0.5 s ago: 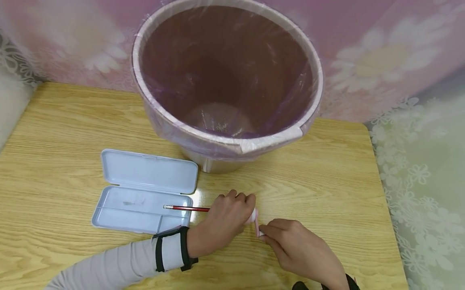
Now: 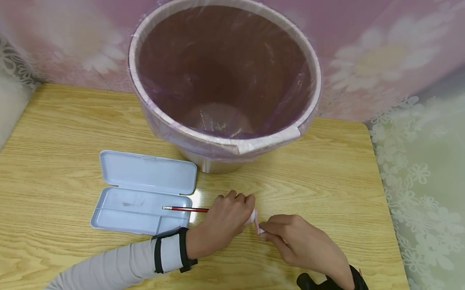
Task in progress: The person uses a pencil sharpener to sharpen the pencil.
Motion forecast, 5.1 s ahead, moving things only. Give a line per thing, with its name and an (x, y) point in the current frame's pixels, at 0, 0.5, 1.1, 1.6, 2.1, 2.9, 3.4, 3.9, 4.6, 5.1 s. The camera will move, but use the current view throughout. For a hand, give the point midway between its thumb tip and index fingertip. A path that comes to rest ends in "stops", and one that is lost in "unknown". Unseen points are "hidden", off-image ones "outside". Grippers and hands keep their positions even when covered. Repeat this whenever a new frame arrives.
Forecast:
right hand: (264, 236) (264, 208) (259, 213) (257, 240) (263, 231) (256, 200) (256, 224) (257, 236) (266, 200) (258, 206)

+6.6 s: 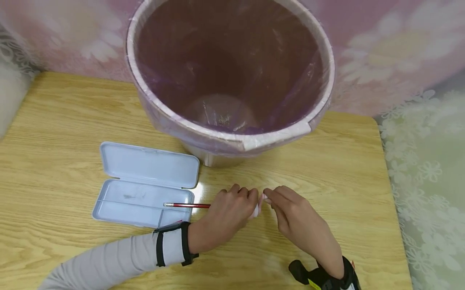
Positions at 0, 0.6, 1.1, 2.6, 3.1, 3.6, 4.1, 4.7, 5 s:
right hand: (270, 201) (263, 213) (259, 225) (261, 191) (261, 215) (267, 224) (269, 193) (262, 209) (259, 228)

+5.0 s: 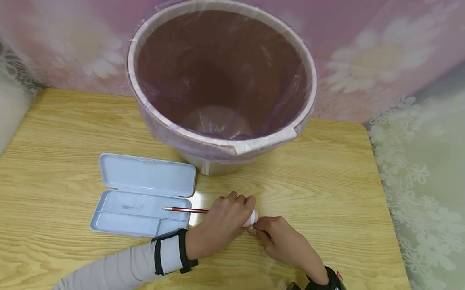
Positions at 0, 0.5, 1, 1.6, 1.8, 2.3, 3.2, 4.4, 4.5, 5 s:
right hand: (256, 233) (260, 240) (265, 219) (261, 198) (259, 196) (257, 232) (264, 221) (258, 220) (256, 218) (244, 213)

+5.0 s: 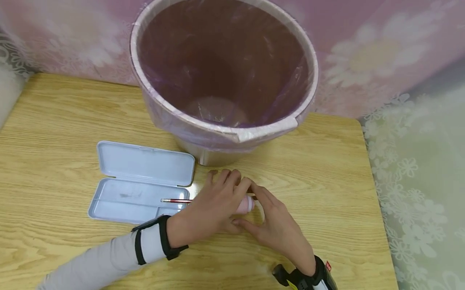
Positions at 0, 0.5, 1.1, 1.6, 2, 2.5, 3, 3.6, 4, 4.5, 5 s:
red pencil: (187, 201) (184, 201) (180, 201) (181, 200) (181, 200) (164, 192) (168, 207) (145, 203) (134, 193) (151, 198) (151, 198)
pink hand-crank pencil sharpener: (241, 205) (229, 206) (228, 207) (228, 207) (228, 206) (227, 206) (226, 205) (227, 205) stops
left hand: (246, 207) (216, 204) (214, 208) (214, 207) (206, 205) (180, 199) (188, 210) (165, 205) (153, 198) (163, 198) (160, 198)
right hand: (242, 203) (218, 205) (224, 202) (223, 202) (223, 202) (221, 200) (221, 200) (220, 200) (220, 200) (217, 202) (229, 203)

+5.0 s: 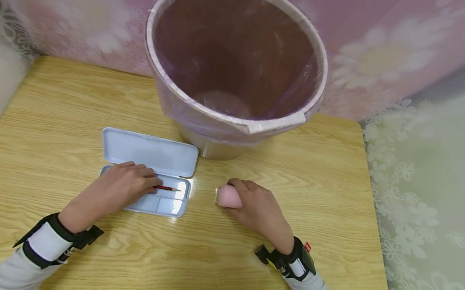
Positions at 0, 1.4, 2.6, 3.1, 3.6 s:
red pencil: (154, 187) (134, 185) stops
pink hand-crank pencil sharpener: (231, 197) (208, 203) (193, 178) (188, 183) (194, 192)
clear pink shavings drawer: hidden hidden (229, 189) (289, 173) hidden
left hand: (162, 187) (216, 211) (201, 182) (196, 187) (200, 197)
right hand: (229, 196) (224, 209) (238, 194) (304, 173) unknown

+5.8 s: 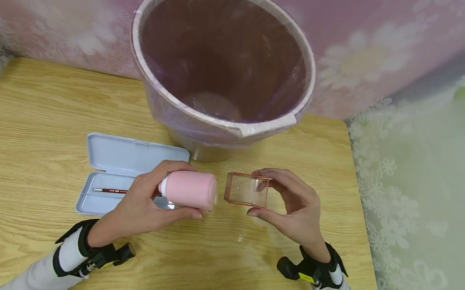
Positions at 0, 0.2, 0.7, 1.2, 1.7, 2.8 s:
pink hand-crank pencil sharpener: hidden (189, 186) (187, 185) (191, 188) (201, 191) (221, 194)
clear pink shavings drawer: hidden (236, 192) (230, 194) (225, 195) (227, 195) hidden

